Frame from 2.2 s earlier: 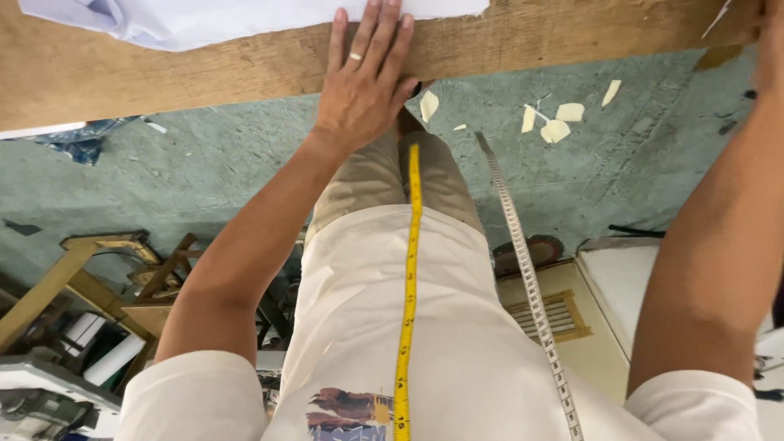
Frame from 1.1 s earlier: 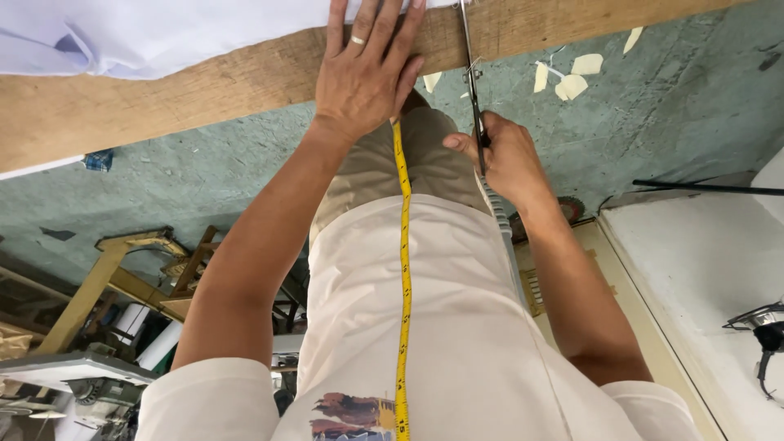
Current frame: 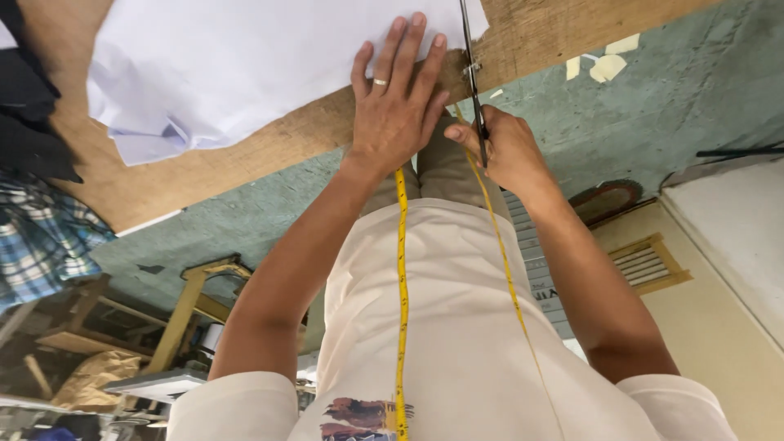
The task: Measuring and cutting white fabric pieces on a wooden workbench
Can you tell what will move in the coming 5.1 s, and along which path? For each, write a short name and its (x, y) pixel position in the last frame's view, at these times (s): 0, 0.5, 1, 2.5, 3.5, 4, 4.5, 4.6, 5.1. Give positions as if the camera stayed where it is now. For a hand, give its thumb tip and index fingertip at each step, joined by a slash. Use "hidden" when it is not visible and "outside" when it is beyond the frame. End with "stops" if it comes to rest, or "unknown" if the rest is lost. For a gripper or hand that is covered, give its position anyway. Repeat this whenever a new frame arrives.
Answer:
tailor's scissors with black handles: (472, 70) (462, 56) (446, 42) outside outside outside outside outside outside
right hand: (446, 128)/(479, 144) (434, 116)/(457, 125) (413, 98)/(433, 119) (401, 11)/(424, 59) outside outside outside outside outside

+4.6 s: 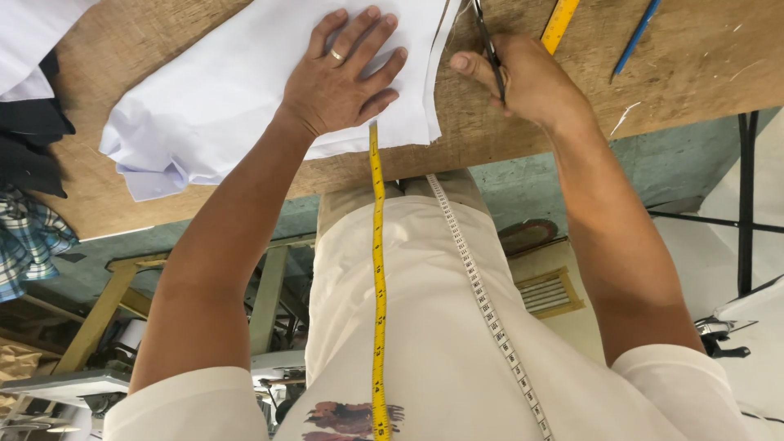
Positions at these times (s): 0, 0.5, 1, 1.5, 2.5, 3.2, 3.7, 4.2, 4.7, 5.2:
tailor's scissors with black handles: (485, 37) (483, 58) (523, 61) (509, 43) (492, 30) (572, 88) (467, 182) (533, 132) (525, 123) (539, 110)
white fabric garment piece: (251, 86) (251, 86) (251, 86) (251, 86) (251, 86) (251, 86) (251, 86) (259, 112) (265, 136) (270, 154)
right hand: (448, 55)/(473, 79) (464, 116)/(493, 130) (483, 53)/(489, 56) (467, 49)/(486, 55) (451, 55)/(482, 49) (537, 138)/(544, 161) (439, 213)/(460, 227) (490, 141)/(509, 164) (503, 114)/(506, 112) (453, 134)/(458, 127)

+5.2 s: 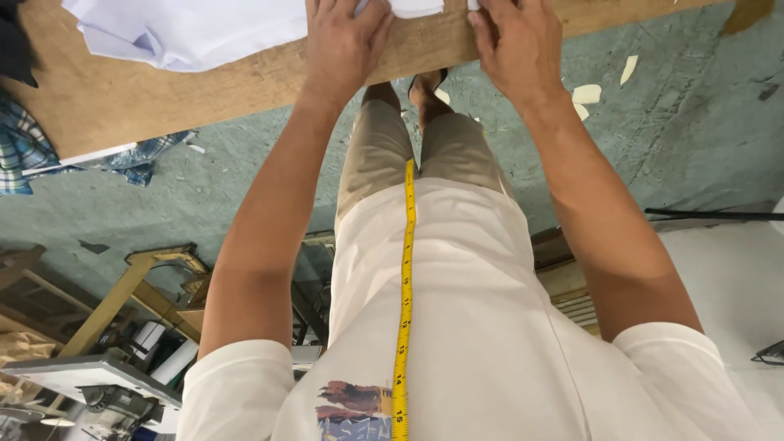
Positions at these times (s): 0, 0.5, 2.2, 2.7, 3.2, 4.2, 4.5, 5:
white fabric garment piece: (251, 25) (241, 30) outside outside outside outside outside outside
left hand: (387, 7)/(381, 9) (383, 28)/(379, 18) outside unknown
right hand: (474, 15)/(481, 4) (437, 19)/(435, 1) outside outside (482, 55)/(506, 81) outside outside outside

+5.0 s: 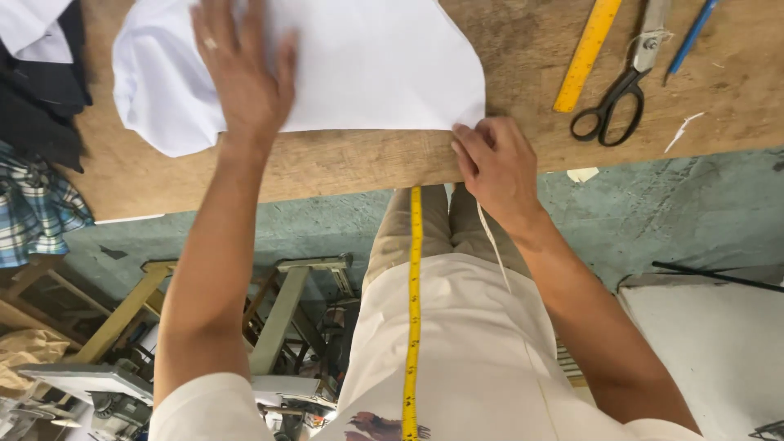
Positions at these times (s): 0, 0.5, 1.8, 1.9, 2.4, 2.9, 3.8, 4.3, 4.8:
tailor's scissors with black handles: (641, 61) (641, 61) (529, 192) (523, 192) (520, 186) (524, 186) (509, 163) (498, 158) (502, 152)
white fabric garment piece: (312, 67) (311, 53) (342, 133) (340, 137) (349, 138) (356, 133) stops
left hand: (288, 31)/outside outside (460, 121)/(455, 117) (465, 124)/(454, 115) (467, 126)/(459, 111) (459, 119)/(446, 100) (459, 120)/(442, 105) (461, 120)/(438, 114) (462, 121)/(443, 112)
right hand: (459, 139)/(457, 126) (418, 144)/(423, 120) (554, 240)/(546, 250) (555, 243)/(545, 248) (542, 236)/(550, 242) (541, 237)/(555, 240) (498, 223)/(531, 219) (471, 209)/(516, 213) (483, 204)/(519, 213)

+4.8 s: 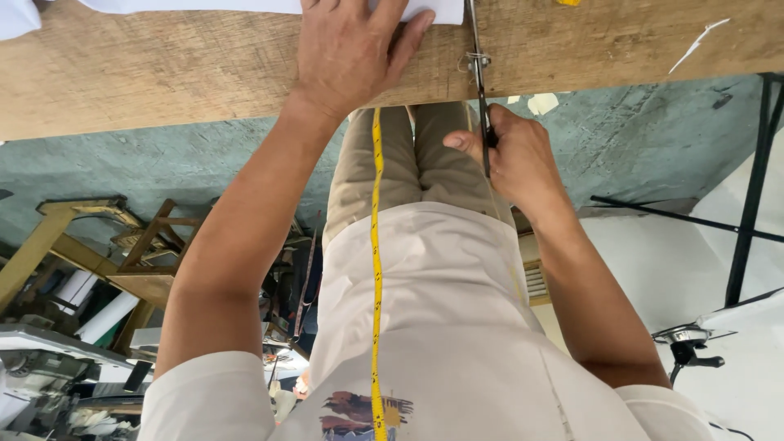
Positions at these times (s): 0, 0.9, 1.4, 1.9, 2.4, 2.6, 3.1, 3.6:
tailor's scissors with black handles: (478, 64) (493, 32) (496, 16) outside outside outside outside outside
white fabric garment piece: (233, 6) (233, 6) (233, 6) (233, 6) (233, 6) (233, 6) (233, 6) outside
left hand: (428, 13)/outside (430, 15)/outside (435, 15)/outside (434, 16)/outside (445, 22)/outside (442, 21)/outside outside outside
right hand: (448, 136)/(489, 148) (471, 117)/(520, 119) (476, 107)/(527, 105) (473, 85)/(523, 83) (486, 77)/(538, 68) (485, 76)/(529, 68) (491, 76)/(534, 68) (494, 63)/(531, 69)

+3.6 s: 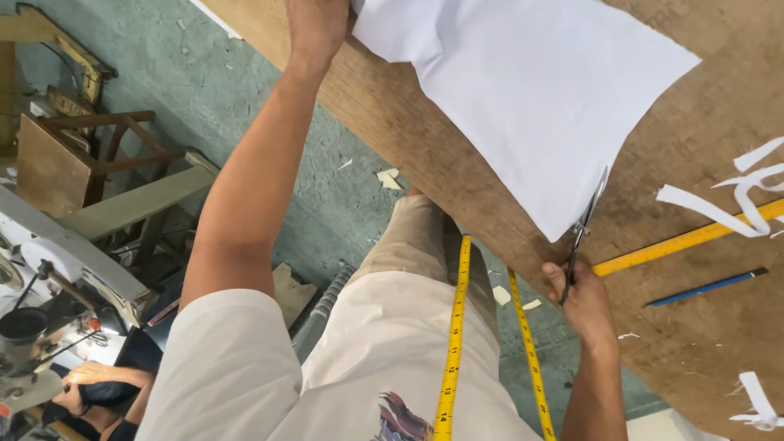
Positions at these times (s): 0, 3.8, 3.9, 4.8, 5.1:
tailor's scissors with black handles: (581, 228) (571, 199) (571, 198) (563, 168) (564, 160)
white fabric garment piece: (533, 98) (503, 31) stops
right hand: (541, 263)/(550, 281) (532, 227)/(549, 254) (535, 223)/(541, 243) (517, 185)/(529, 215) (517, 174)/(527, 209)

